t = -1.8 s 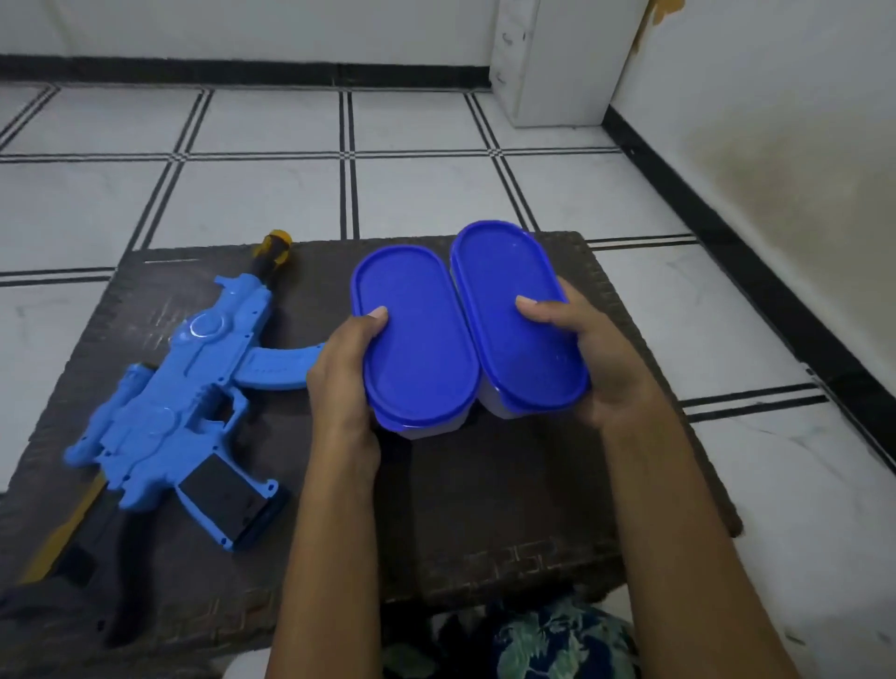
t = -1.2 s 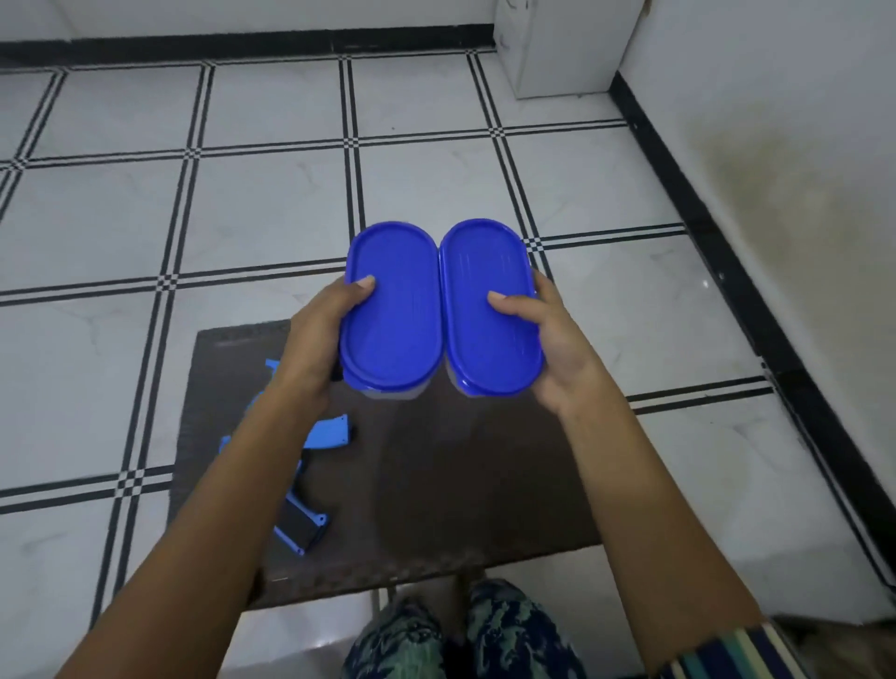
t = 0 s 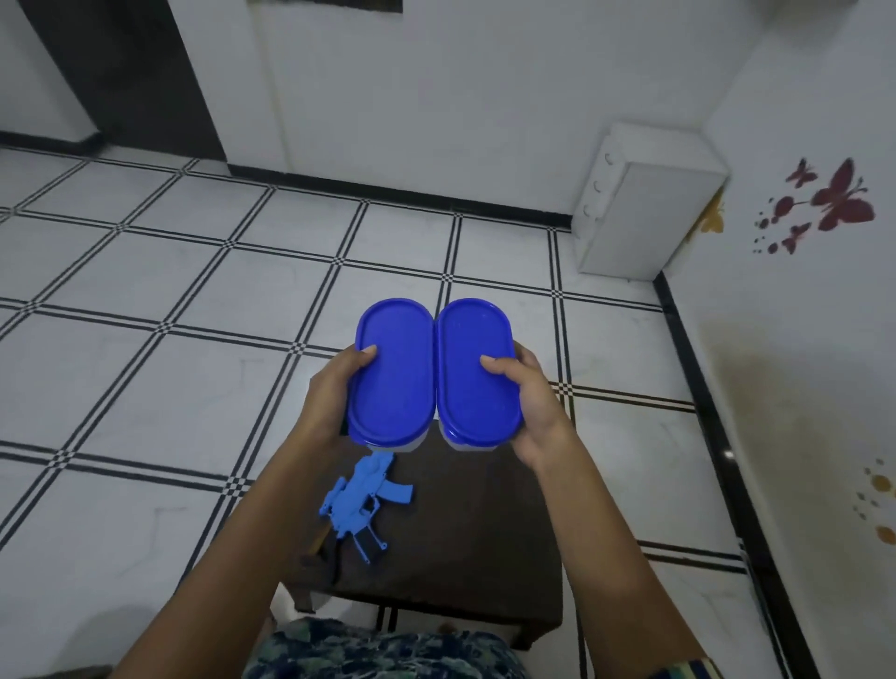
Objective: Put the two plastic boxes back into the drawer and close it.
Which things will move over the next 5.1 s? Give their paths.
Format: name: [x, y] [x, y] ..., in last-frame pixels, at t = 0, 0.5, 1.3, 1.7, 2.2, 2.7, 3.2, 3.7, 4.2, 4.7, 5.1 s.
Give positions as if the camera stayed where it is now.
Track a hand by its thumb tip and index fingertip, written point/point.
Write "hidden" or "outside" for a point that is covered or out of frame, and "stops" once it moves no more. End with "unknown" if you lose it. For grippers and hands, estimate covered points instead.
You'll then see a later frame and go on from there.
oval plastic box with blue lid: [392, 372] [197, 329] [76, 251] [127, 197] [224, 95] [309, 54] [387, 34] [461, 23] [525, 35] [581, 70] [591, 117]
oval plastic box with blue lid: [477, 372] [281, 332] [162, 255] [194, 204] [273, 104] [343, 65] [412, 49] [481, 34] [533, 40] [587, 75] [598, 123]
left hand: [381, 352]/[386, 355] [177, 305]/[190, 311] [48, 223]/[76, 237] [108, 171]/[127, 186] [213, 73]/[223, 86] [305, 37]/[309, 48] [386, 21]/[389, 28] [463, 10]/[465, 17] [529, 23]/[533, 31] [587, 61]/[589, 66] [598, 107]/[600, 115]
right hand: [476, 364]/[488, 345] [267, 321]/[297, 309] [138, 241]/[178, 240] [172, 187]/[211, 194] [264, 89]/[286, 95] [337, 52]/[353, 62] [410, 39]/[421, 47] [480, 24]/[489, 33] [534, 31]/[545, 43] [595, 66]/[599, 81] [607, 117]/[606, 131]

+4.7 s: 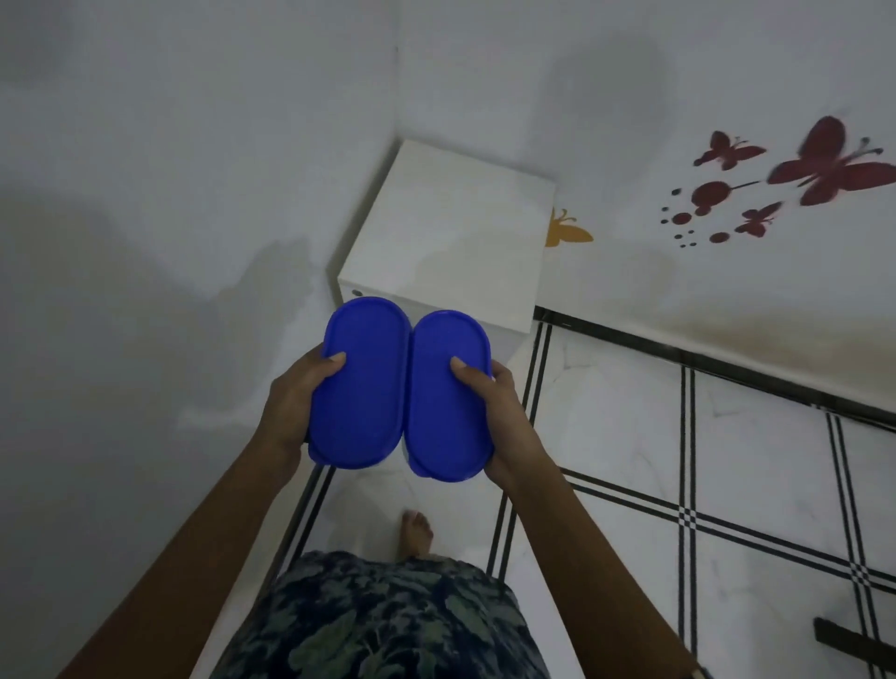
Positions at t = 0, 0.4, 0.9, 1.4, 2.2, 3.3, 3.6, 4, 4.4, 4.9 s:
oval plastic box with blue lid: [360, 382] [376, 345] [368, 335] [379, 320] [359, 335] [408, 350] stops
oval plastic box with blue lid: [449, 396] [433, 352] [431, 353] [433, 374] [438, 366] [455, 363] [455, 361] [451, 350] stops
white drawer with metal handle: [423, 308] [423, 308] [423, 308] [429, 325] [401, 352] [410, 380] [410, 380] [410, 380] [411, 373] [421, 329]
left hand: [347, 354]/[352, 346] [368, 322]/[372, 317] [358, 318]/[364, 314] [368, 303]/[375, 300] [356, 313]/[363, 319] [401, 339]/[399, 342] [366, 354]/[369, 357] [374, 349]/[367, 357] [389, 363]/[387, 350] [419, 324]/[409, 290]
right hand: [450, 368]/[467, 360] [435, 327]/[440, 334] [430, 332]/[435, 329] [413, 353]/[426, 330] [437, 343]/[425, 356] [471, 353]/[473, 352] [472, 358]/[479, 347] [437, 370]/[456, 360] [430, 372]/[451, 353] [426, 330]/[461, 299]

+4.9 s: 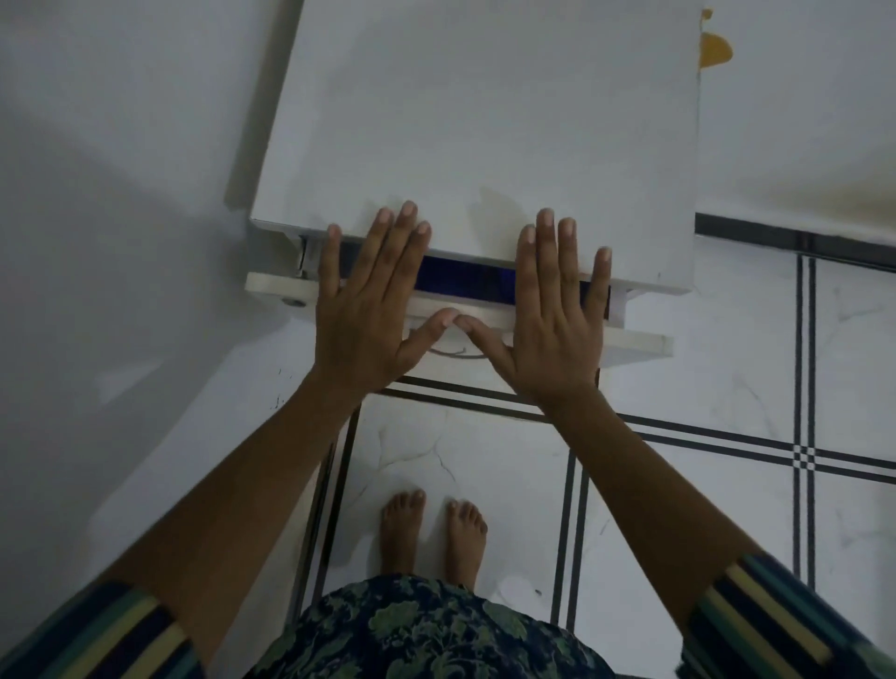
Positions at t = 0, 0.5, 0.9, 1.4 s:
white drawer with metal handle: [455, 308] [458, 275] [469, 274] [469, 274]
left hand: [449, 300]/[416, 223] [424, 260]/[417, 215] [420, 266]/[418, 216] [437, 170]/[429, 141]
right hand: [465, 310]/[537, 230] [482, 265]/[531, 216] [488, 271]/[528, 218] [600, 200]/[607, 159]

